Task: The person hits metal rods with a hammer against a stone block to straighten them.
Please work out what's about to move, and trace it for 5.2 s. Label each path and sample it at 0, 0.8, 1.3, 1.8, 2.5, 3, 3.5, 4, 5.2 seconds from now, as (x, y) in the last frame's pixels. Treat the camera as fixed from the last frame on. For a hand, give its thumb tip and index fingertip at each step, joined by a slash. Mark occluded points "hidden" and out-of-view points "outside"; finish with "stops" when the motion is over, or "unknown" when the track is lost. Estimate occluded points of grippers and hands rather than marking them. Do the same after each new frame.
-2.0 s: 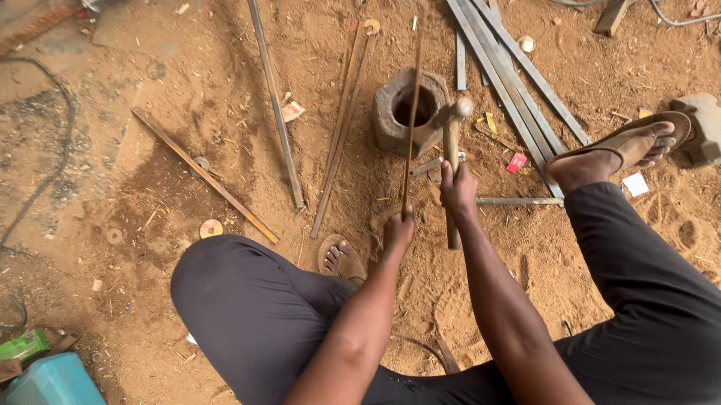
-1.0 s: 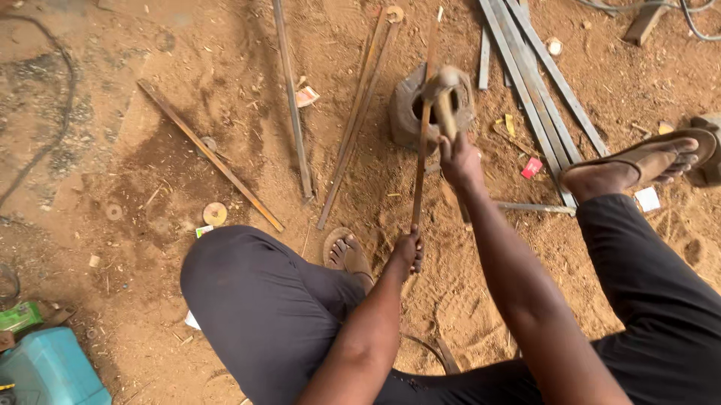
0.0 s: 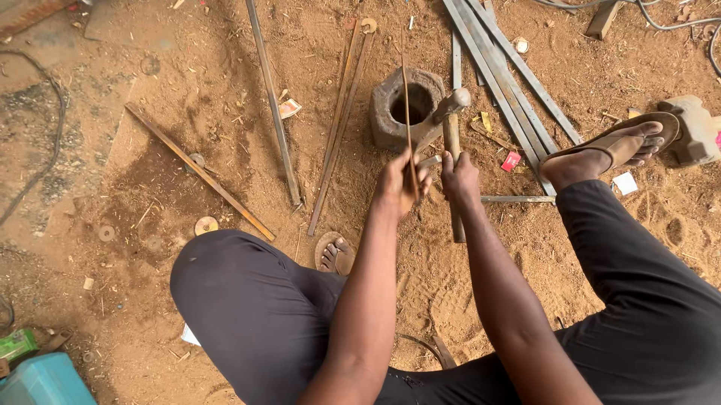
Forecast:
wooden-handled hammer: (453, 146) (443, 132) (409, 96) (436, 92) (443, 101) (436, 140) (447, 150) stops
rusty flat metal rod: (408, 124) (398, 124) (401, 141) (411, 163) (408, 140) (410, 95) (407, 86) (401, 108) (402, 125)
left hand: (406, 149)/(416, 161) (393, 218)/(399, 228) (400, 230)/(402, 235) (403, 259)/(401, 266) (401, 244)/(403, 245) (410, 122)/(427, 127) (402, 96)/(416, 107) (401, 189)/(408, 196) (401, 193)/(411, 205)
right hand: (446, 154)/(452, 165) (436, 144)/(445, 153) (408, 107)/(410, 114) (434, 108)/(434, 113) (440, 112)/(442, 124) (435, 155)/(436, 166) (441, 159)/(449, 169) (439, 160)/(443, 170) (439, 161)/(441, 174)

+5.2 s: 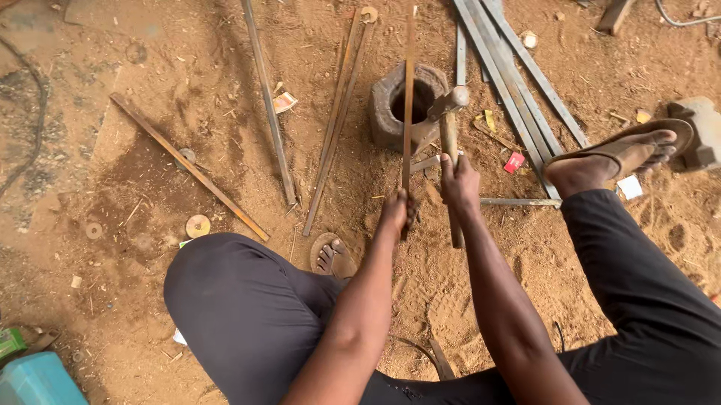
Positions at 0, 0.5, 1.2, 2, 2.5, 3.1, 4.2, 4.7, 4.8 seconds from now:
wooden-handled hammer: (449, 144) (444, 111) (448, 76) (438, 81) (468, 129) (501, 97) (450, 158) (447, 150) (448, 151)
rusty flat metal rod: (408, 118) (415, 119) (416, 139) (416, 168) (418, 121) (400, 105) (434, 80) (424, 97) (422, 87)
left hand: (404, 189)/(414, 203) (403, 211)/(412, 226) (404, 231)/(410, 249) (408, 272)/(411, 282) (416, 190)/(415, 198) (376, 66)/(378, 43) (422, 90)/(455, 97) (424, 135)/(435, 144) (416, 162)/(423, 175)
right hand: (446, 158)/(447, 171) (439, 125)/(441, 133) (442, 94)/(448, 96) (429, 93)/(443, 95) (467, 140)/(468, 160) (500, 105)/(491, 122) (441, 161)/(447, 174) stops

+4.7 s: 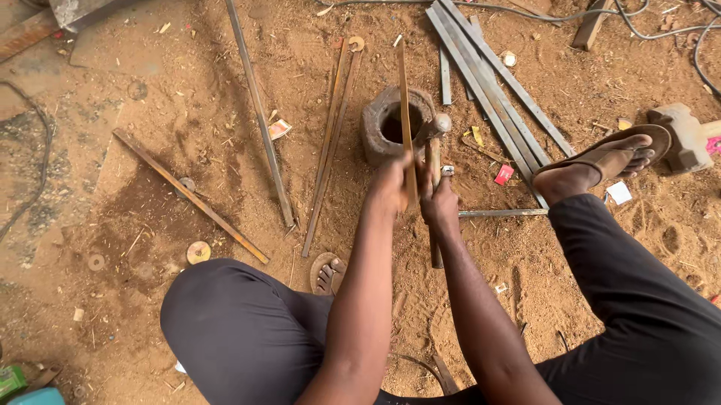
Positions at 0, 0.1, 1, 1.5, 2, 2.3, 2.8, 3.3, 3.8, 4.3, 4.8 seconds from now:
wooden-handled hammer: (434, 166) (434, 167) (430, 116) (419, 140) (429, 153) (431, 135) (418, 123) (446, 162) (446, 164) (435, 162) (438, 161)
rusty flat metal rod: (406, 118) (404, 109) (399, 119) (405, 186) (408, 181) (407, 185) (404, 189) (406, 160) (410, 121) (345, 110) (371, 120)
left hand: (409, 153)/(419, 160) (404, 179)/(412, 191) (395, 208)/(404, 226) (405, 281)/(416, 301) (406, 273)/(416, 294) (405, 277)/(414, 299) (400, 287)/(410, 307) (407, 233)/(417, 247) (410, 130)/(425, 149) (309, 147)/(308, 156) (374, 200)/(384, 211)
right hand: (428, 180)/(433, 189) (427, 180)/(431, 188) (427, 130)/(427, 140) (418, 146)/(422, 149) (428, 166)/(431, 173) (425, 152)/(430, 157) (418, 129)/(424, 137) (440, 176)/(447, 186) (440, 175)/(448, 185) stops

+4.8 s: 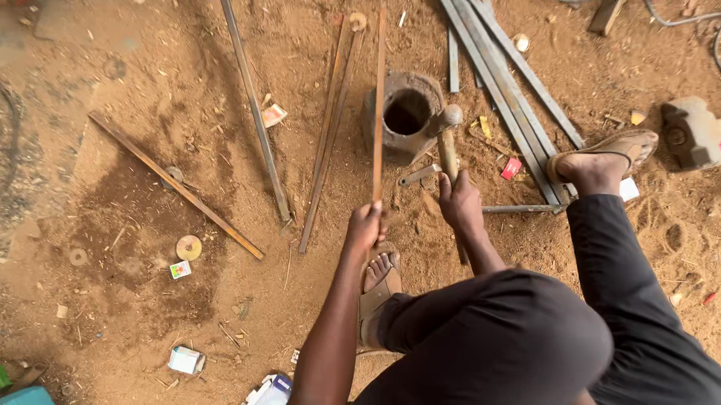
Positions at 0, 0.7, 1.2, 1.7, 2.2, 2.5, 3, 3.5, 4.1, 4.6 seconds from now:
wooden-handled hammer: (448, 160) (447, 164) (447, 165) (449, 167) (438, 135) (442, 124) (424, 143) (427, 138) (458, 135) (448, 161)
rusty flat metal rod: (379, 113) (385, 82) (399, 97) (397, 115) (395, 108) (403, 102) (405, 97) (404, 95) (402, 95) (402, 71)
left hand: (379, 200)/(389, 211) (378, 96)/(402, 101) (405, 116)/(412, 132) (396, 184)/(400, 192) (390, 177)/(391, 184) (395, 168)/(402, 182) (395, 155)/(400, 175) (394, 154)/(404, 173) (392, 158)/(400, 174) (401, 83)/(414, 93)
right hand: (444, 177)/(452, 186) (444, 178)/(451, 186) (442, 177)/(448, 187) (444, 180)/(447, 188) (432, 150)/(439, 142) (442, 145)/(442, 152) (424, 158)/(434, 160) (425, 149)/(429, 152) (456, 148)/(450, 157) (445, 171)/(452, 184)

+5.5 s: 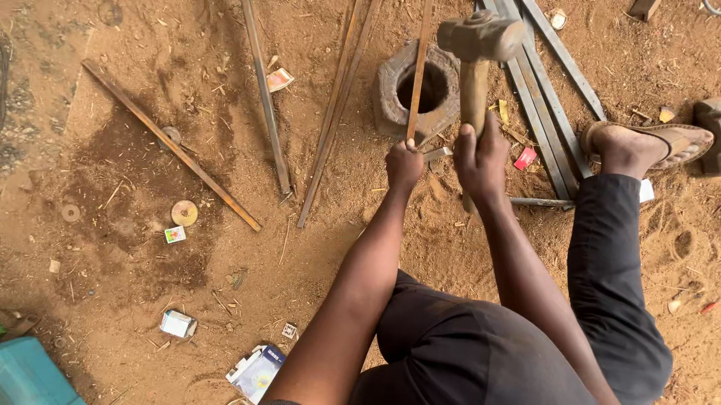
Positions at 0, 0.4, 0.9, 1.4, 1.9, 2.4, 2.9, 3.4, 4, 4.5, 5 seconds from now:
wooden-handled hammer: (474, 101) (458, 117) (468, 151) (471, 155) (470, 129) (453, 131) (464, 155) (464, 148) (442, 116) (469, 152) (467, 160)
rusty flat metal rod: (420, 68) (423, 72) (426, 64) (430, 71) (421, 75) (429, 63) (425, 64) (417, 64) (419, 82) (423, 57) (425, 88)
left hand: (410, 142)/(415, 152) (418, 138)/(421, 148) (423, 83)/(438, 96) (429, 100)/(443, 109) (413, 154)/(414, 159) (411, 143)/(413, 147) (423, 93)/(446, 100) (412, 146)/(419, 160) (408, 140)/(415, 153) (420, 76)/(431, 86) (425, 134)/(433, 143)
right hand: (466, 126)/(466, 127) (457, 134)/(455, 136) (463, 162)/(468, 171) (465, 166)/(470, 176) (463, 150)/(464, 158) (448, 150)/(450, 160) (455, 166)/(464, 181) (458, 162)/(464, 175) (440, 134)/(442, 143) (462, 163)/(467, 174) (462, 173)/(464, 182)

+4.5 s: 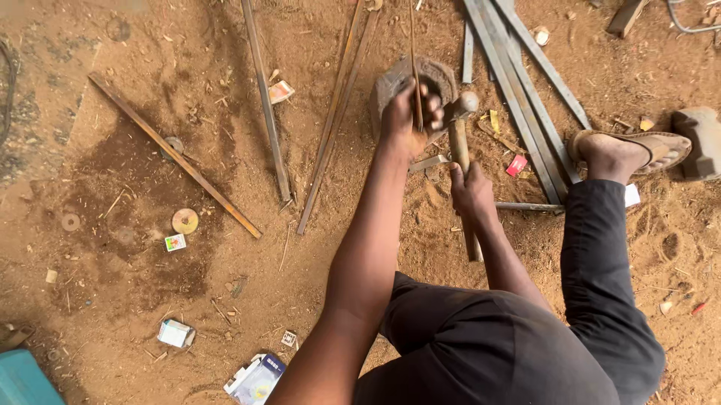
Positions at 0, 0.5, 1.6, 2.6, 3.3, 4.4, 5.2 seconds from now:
wooden-handled hammer: (461, 155) (460, 163) (451, 162) (408, 123) (462, 141) (460, 147) (459, 119)
rusty flat metal rod: (415, 65) (418, 95) (405, 83) (382, 100) (401, 73) (403, 79) (412, 72)
left hand: (413, 83)/(423, 91) (418, 139)/(427, 148) (398, 147)/(404, 153) (379, 150)/(385, 155) (400, 102)/(409, 112) (411, 139)/(418, 149) (411, 133)/(417, 138)
right hand: (455, 165)/(460, 177) (456, 175)/(458, 184) (451, 173)/(453, 171) (403, 139)/(409, 134) (456, 156)/(466, 165) (457, 160)/(459, 171) (455, 142)/(454, 149)

